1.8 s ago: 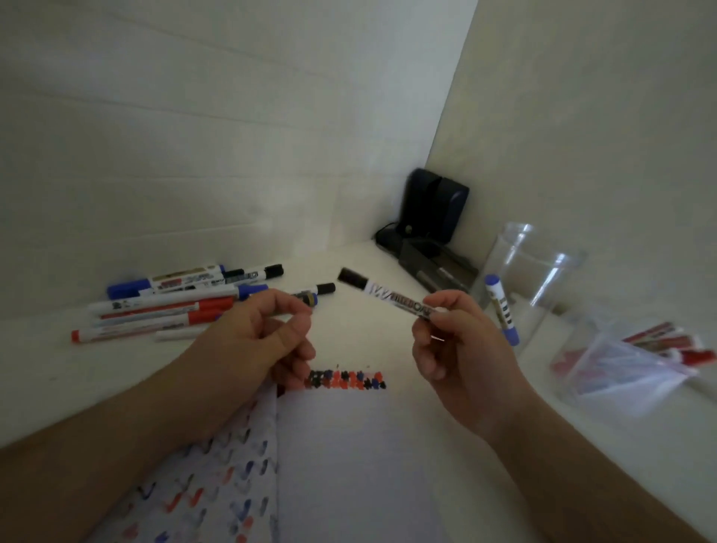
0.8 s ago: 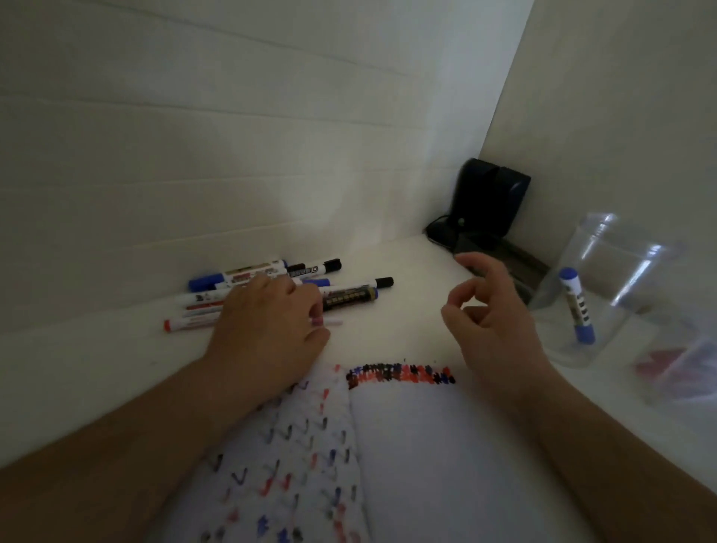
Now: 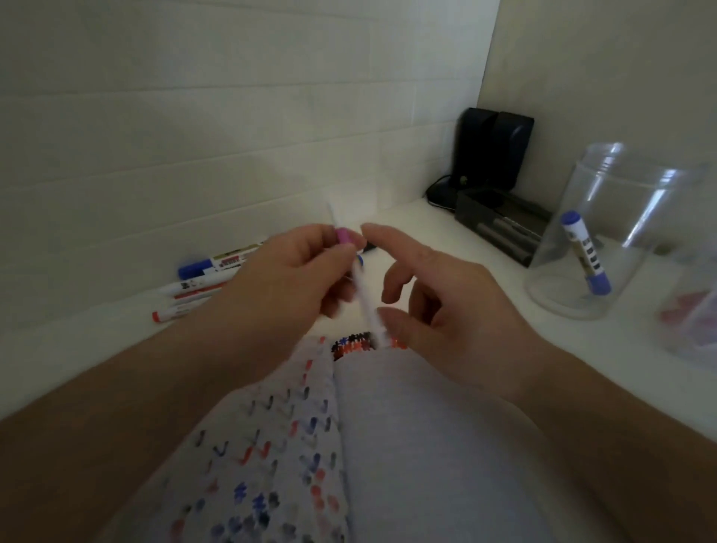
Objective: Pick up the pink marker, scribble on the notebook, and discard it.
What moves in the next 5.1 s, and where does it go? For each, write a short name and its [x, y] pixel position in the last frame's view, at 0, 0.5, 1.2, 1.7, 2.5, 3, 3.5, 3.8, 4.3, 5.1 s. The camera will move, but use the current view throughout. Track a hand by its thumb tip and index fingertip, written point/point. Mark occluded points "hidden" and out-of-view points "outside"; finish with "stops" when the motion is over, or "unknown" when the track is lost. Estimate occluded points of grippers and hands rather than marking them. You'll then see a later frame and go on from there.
thin white marker with pink band: [360, 280] [417, 302] [416, 292] [406, 316] [377, 326] [377, 326] [375, 329] [397, 285] [422, 283] [392, 283]
left hand: [346, 244]/[362, 247] [384, 316]/[392, 318] [394, 320]/[378, 292] [336, 333]/[359, 343] [334, 334]/[363, 338] [333, 332]/[355, 345] [334, 334]/[358, 343] [312, 298]/[347, 279] [341, 299]/[359, 294] [341, 294]/[358, 283]
right hand: [382, 313]/[364, 231] [398, 264]/[374, 266] [410, 267]/[376, 250] [362, 331]/[375, 328] [352, 338]/[378, 343] [352, 337]/[378, 342] [351, 340]/[377, 345] [392, 281]/[409, 284] [423, 288]/[411, 285] [412, 271]/[382, 280]

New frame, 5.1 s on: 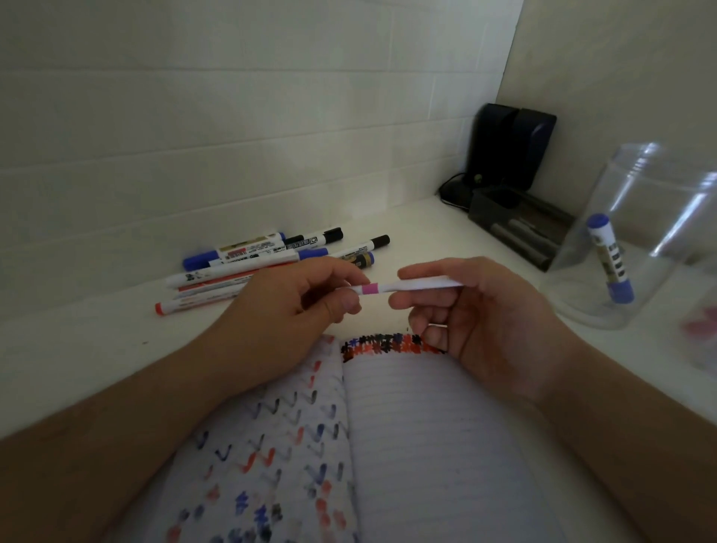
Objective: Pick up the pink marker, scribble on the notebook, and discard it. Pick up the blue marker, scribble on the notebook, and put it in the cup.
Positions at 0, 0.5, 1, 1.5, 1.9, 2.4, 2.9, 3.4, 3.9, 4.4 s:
thin white marker with pink band: [412, 284] [409, 306] [387, 286] hidden outside hidden hidden hidden hidden hidden
blue marker with black and gold barrel: [358, 261] [358, 261] [358, 261] [358, 261] [358, 261] [358, 261] [358, 261] [321, 278] [434, 290] [424, 296]
left hand: [354, 292]/[372, 282] [367, 305]/[368, 301] [360, 274]/[357, 267] outside outside outside [309, 299]/[322, 283] [308, 276]/[294, 282] [398, 319]/[408, 310] [385, 320]/[382, 292]
right hand: [431, 271]/[399, 280] [399, 312]/[405, 312] [393, 289]/[412, 306] unknown

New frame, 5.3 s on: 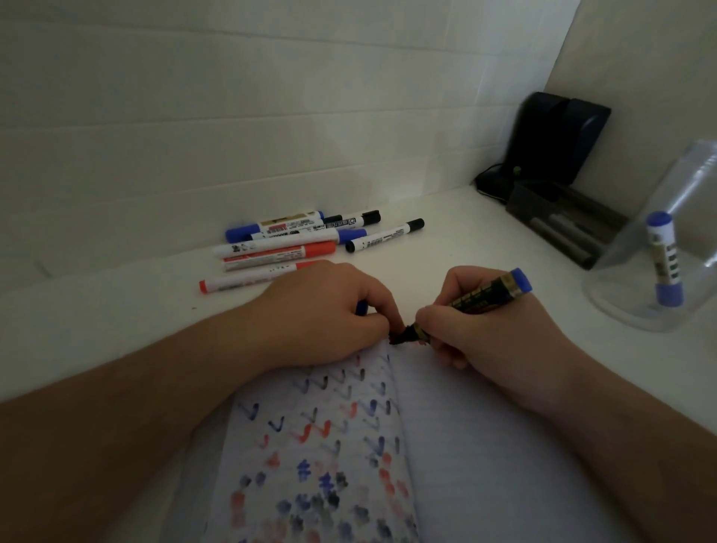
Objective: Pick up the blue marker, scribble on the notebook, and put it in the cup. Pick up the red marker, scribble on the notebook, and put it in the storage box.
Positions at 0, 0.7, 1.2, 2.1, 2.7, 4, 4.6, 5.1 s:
blue marker with black and gold barrel: [467, 305] [469, 305] [472, 303] [497, 269] [432, 268] outside [638, 241] [638, 241]
white marker with red cap and red end: [263, 275] [263, 275] [263, 275] [263, 275] [263, 275] [263, 275] [347, 275] [440, 274]
left hand: [390, 317]/[411, 326] [390, 317]/[414, 326] [396, 316]/[419, 324] [398, 287]/[402, 278] [411, 276]/[415, 271] [462, 350]/[507, 344] [326, 264]/[318, 246] [416, 203]/[424, 211]
right hand: [421, 319]/[438, 327] [424, 321]/[445, 329] [425, 315]/[447, 324] [462, 261]/[481, 268] [478, 241]/[431, 259] outside [431, 278]/[417, 221] [471, 244]/[408, 295]

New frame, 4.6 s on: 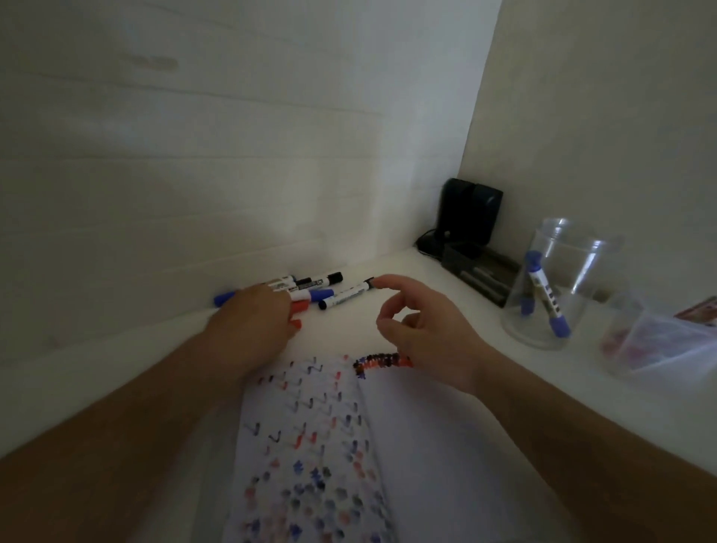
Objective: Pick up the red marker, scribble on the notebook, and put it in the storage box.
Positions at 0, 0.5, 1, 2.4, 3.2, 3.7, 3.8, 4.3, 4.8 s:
white marker with red cap and red end: [319, 324] [387, 317] [429, 319] [420, 338] [420, 340] [418, 343] [433, 327] [427, 308] [406, 306]
left hand: [301, 318]/[293, 304] [366, 270]/[372, 275] [396, 327]/[402, 335] [384, 385]/[365, 358] [383, 384]/[365, 359] [384, 387]/[369, 356] [381, 380]/[377, 330] [366, 329]/[372, 323] [367, 297]/[379, 309]
right hand: [382, 322]/[368, 282] [403, 296]/[366, 334] [410, 290]/[406, 321] [379, 355]/[394, 362] [379, 356]/[395, 363] [378, 360]/[397, 367] [384, 346]/[408, 349] [436, 308]/[409, 309] [411, 303]/[411, 311]

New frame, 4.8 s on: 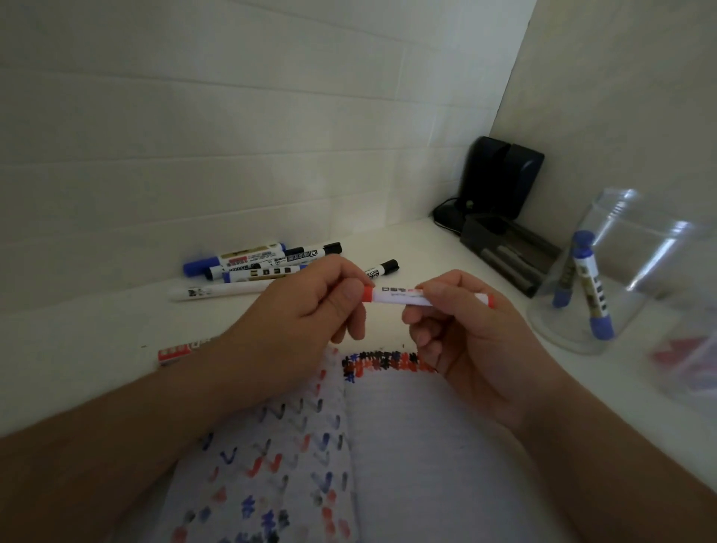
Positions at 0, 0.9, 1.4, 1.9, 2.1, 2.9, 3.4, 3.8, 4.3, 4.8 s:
white marker with red cap and red end: [414, 297] [649, 402] hidden hidden hidden hidden hidden hidden hidden hidden
red marker with red and gold label: [188, 350] [188, 350] [188, 350] [274, 334] [363, 290] [425, 315] [451, 310] [425, 341] [424, 341] [430, 341]
left hand: [362, 281]/[378, 297] [506, 456]/[594, 399] [485, 399]/[533, 399] [281, 321]/[296, 296] [351, 227]/[375, 166] [400, 322]/[398, 325] [388, 388]/[373, 335] [384, 402]/[371, 354] stops
right hand: [421, 291]/[420, 303] [656, 387]/[662, 400] outside [386, 330]/[371, 300] [367, 338]/[393, 234] [403, 291]/[427, 317] [439, 290]/[430, 299] [383, 348]/[402, 355] [388, 349]/[408, 359] [392, 350]/[413, 359]

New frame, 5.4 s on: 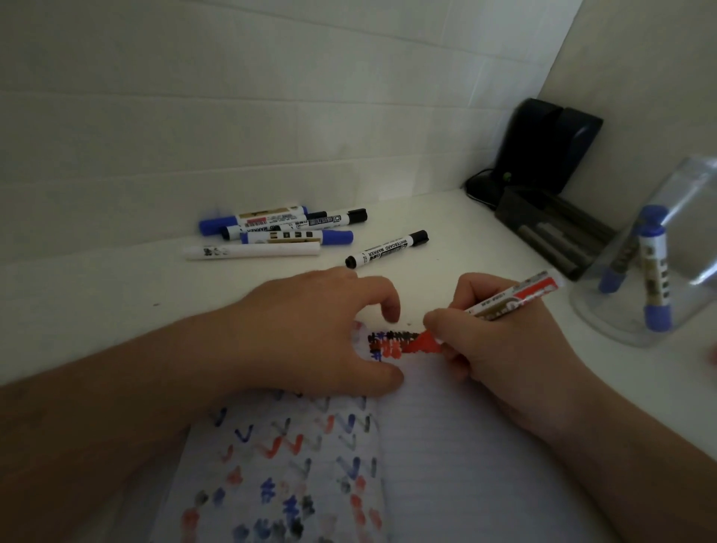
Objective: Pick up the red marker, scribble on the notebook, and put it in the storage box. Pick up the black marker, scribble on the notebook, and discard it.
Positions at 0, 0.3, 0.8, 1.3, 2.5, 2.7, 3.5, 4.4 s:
red marker with red and gold label: [488, 310] [540, 271] [472, 290] [480, 273] outside outside hidden hidden
white marker with black cap and black end: [388, 249] [388, 249] [388, 249] [388, 249] [388, 249] [423, 244] [517, 285] [559, 299]
left hand: [415, 377]/[411, 315] [388, 295]/[405, 273] [402, 304]/[420, 292] [429, 244]/[421, 280] [679, 361]/[694, 358] [444, 265]/[448, 245] [471, 297]/[466, 285] [434, 381]/[411, 321]
right hand: [426, 321]/[456, 333] [492, 252]/[498, 269] [472, 283]/[442, 285] [473, 261]/[466, 284] outside outside [485, 252]/[471, 278] [506, 289]/[492, 295]

